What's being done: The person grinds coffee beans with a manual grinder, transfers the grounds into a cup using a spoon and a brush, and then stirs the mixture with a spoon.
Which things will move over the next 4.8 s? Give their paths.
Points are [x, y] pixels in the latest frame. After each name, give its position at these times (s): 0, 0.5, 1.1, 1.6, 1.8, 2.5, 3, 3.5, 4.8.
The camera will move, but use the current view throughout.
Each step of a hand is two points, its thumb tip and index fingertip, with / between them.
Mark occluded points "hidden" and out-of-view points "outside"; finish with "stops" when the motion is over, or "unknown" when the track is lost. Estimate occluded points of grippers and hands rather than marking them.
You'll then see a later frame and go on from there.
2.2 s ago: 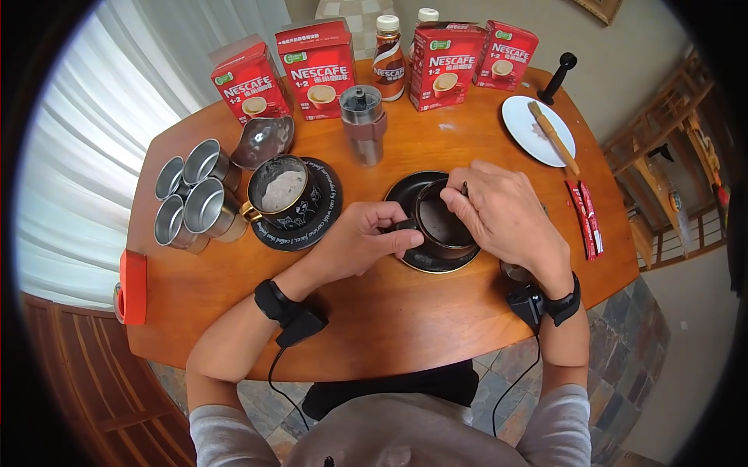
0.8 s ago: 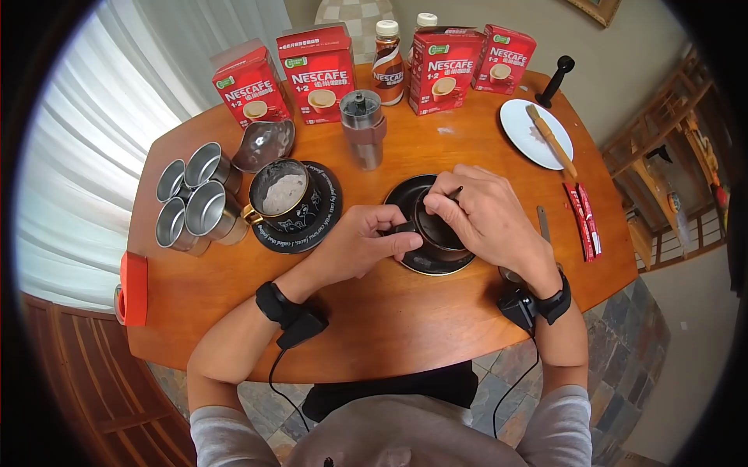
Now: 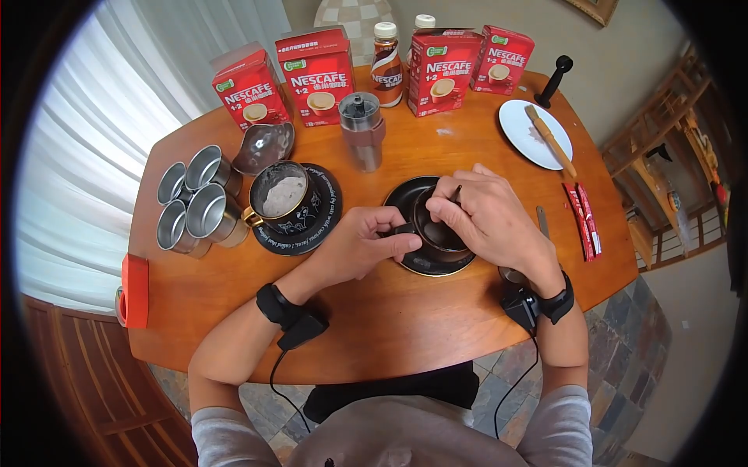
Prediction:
small dark stirring spoon: [453, 196] [453, 197] [452, 195] [451, 196] [445, 199] [440, 202] stops
right hand: [430, 205]/[439, 203] [429, 205]/[438, 204] [427, 205]/[444, 212] [426, 207]/[441, 208] [423, 216]/[437, 212] stops

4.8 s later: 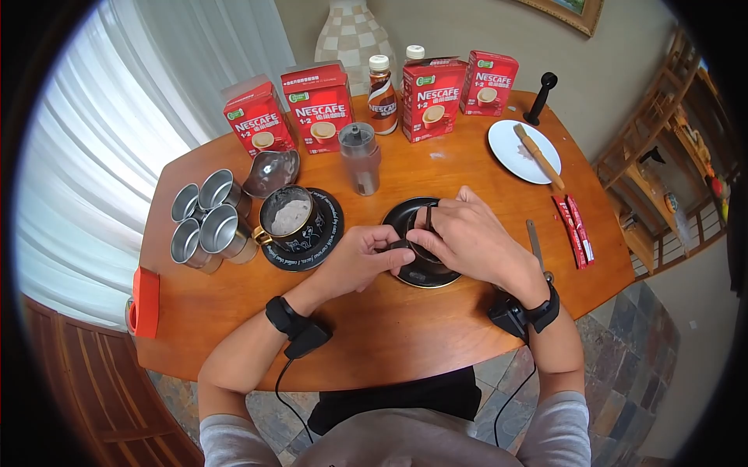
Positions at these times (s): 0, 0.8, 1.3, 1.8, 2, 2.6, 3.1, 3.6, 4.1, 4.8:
small dark stirring spoon: [428, 219] [443, 210] [441, 216] [442, 216] [440, 215] [442, 219] [447, 214] stops
right hand: [413, 236]/[429, 234] [426, 218]/[435, 219] [429, 225]/[435, 227] [426, 224]/[435, 225] [427, 224]/[434, 224] [427, 225]/[436, 224] [434, 219]/[443, 218] [432, 221]/[441, 218] [433, 218]/[442, 216] [427, 217]/[438, 214]

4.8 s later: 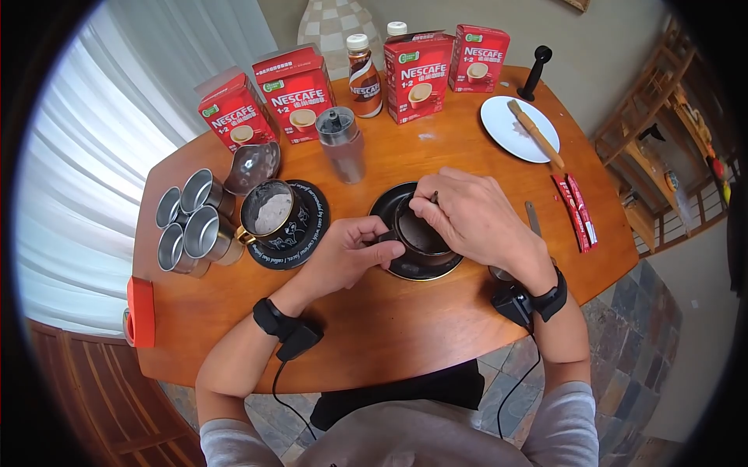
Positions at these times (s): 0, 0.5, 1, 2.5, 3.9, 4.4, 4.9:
right hand: [415, 206]/[427, 201] [410, 210]/[425, 206] [411, 207]/[425, 205] [408, 216]/[420, 211] [409, 223]/[423, 218] stops

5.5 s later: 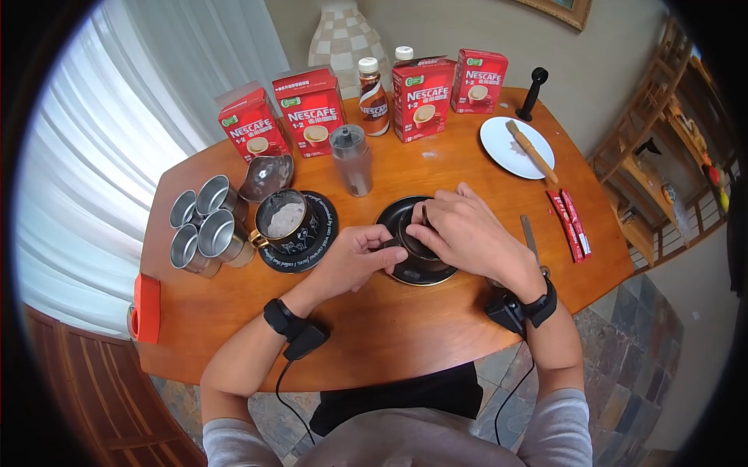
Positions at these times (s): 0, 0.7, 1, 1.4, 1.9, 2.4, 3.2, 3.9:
small dark stirring spoon: [424, 217] [425, 211] [427, 205] [430, 217] [431, 221] [442, 207] hidden hidden
left hand: [403, 251]/[393, 259] [401, 251]/[394, 258] [403, 251]/[393, 259] [402, 252]/[395, 257] [403, 251]/[394, 259] [404, 251]/[394, 260] [401, 261]/[393, 262] [398, 267]/[389, 261]
right hand: [414, 230]/[425, 226] [413, 226]/[424, 222] [413, 221]/[427, 219] [415, 229]/[424, 225] [417, 234]/[424, 231] [427, 225]/[435, 223] [445, 253]/[437, 235] [442, 253]/[431, 234]

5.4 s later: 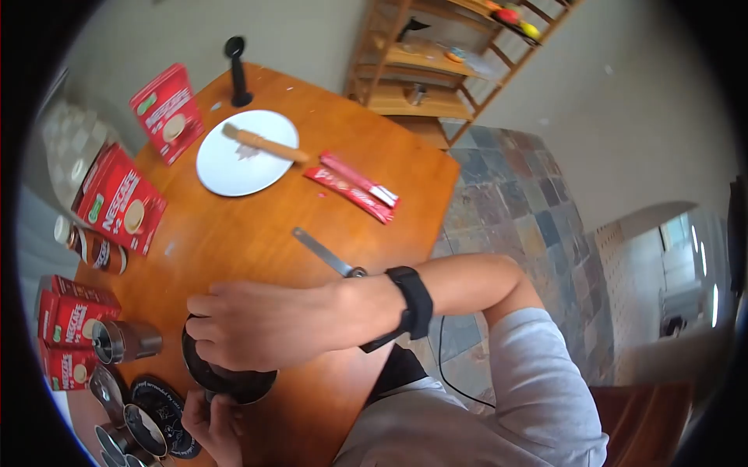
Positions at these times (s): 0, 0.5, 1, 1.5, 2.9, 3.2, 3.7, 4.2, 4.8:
small dark stirring spoon: hidden hidden hidden hidden [219, 380] [233, 392] [225, 380] [205, 380] [216, 376]
left hand: [219, 393]/[220, 395] [205, 380]/[213, 392] [206, 389]/[223, 397] [213, 386]/[222, 392] [218, 401]/[229, 408] [219, 398]/[228, 403] [218, 395]/[228, 400] stops
right hand: [240, 362]/[236, 349] [236, 372]/[232, 357] [208, 377]/[205, 360] [232, 395]/[229, 385] [225, 386]/[217, 383] [236, 395]/[227, 394] [224, 380]/[220, 376] [212, 387]/[210, 382] [219, 385]/[219, 375]

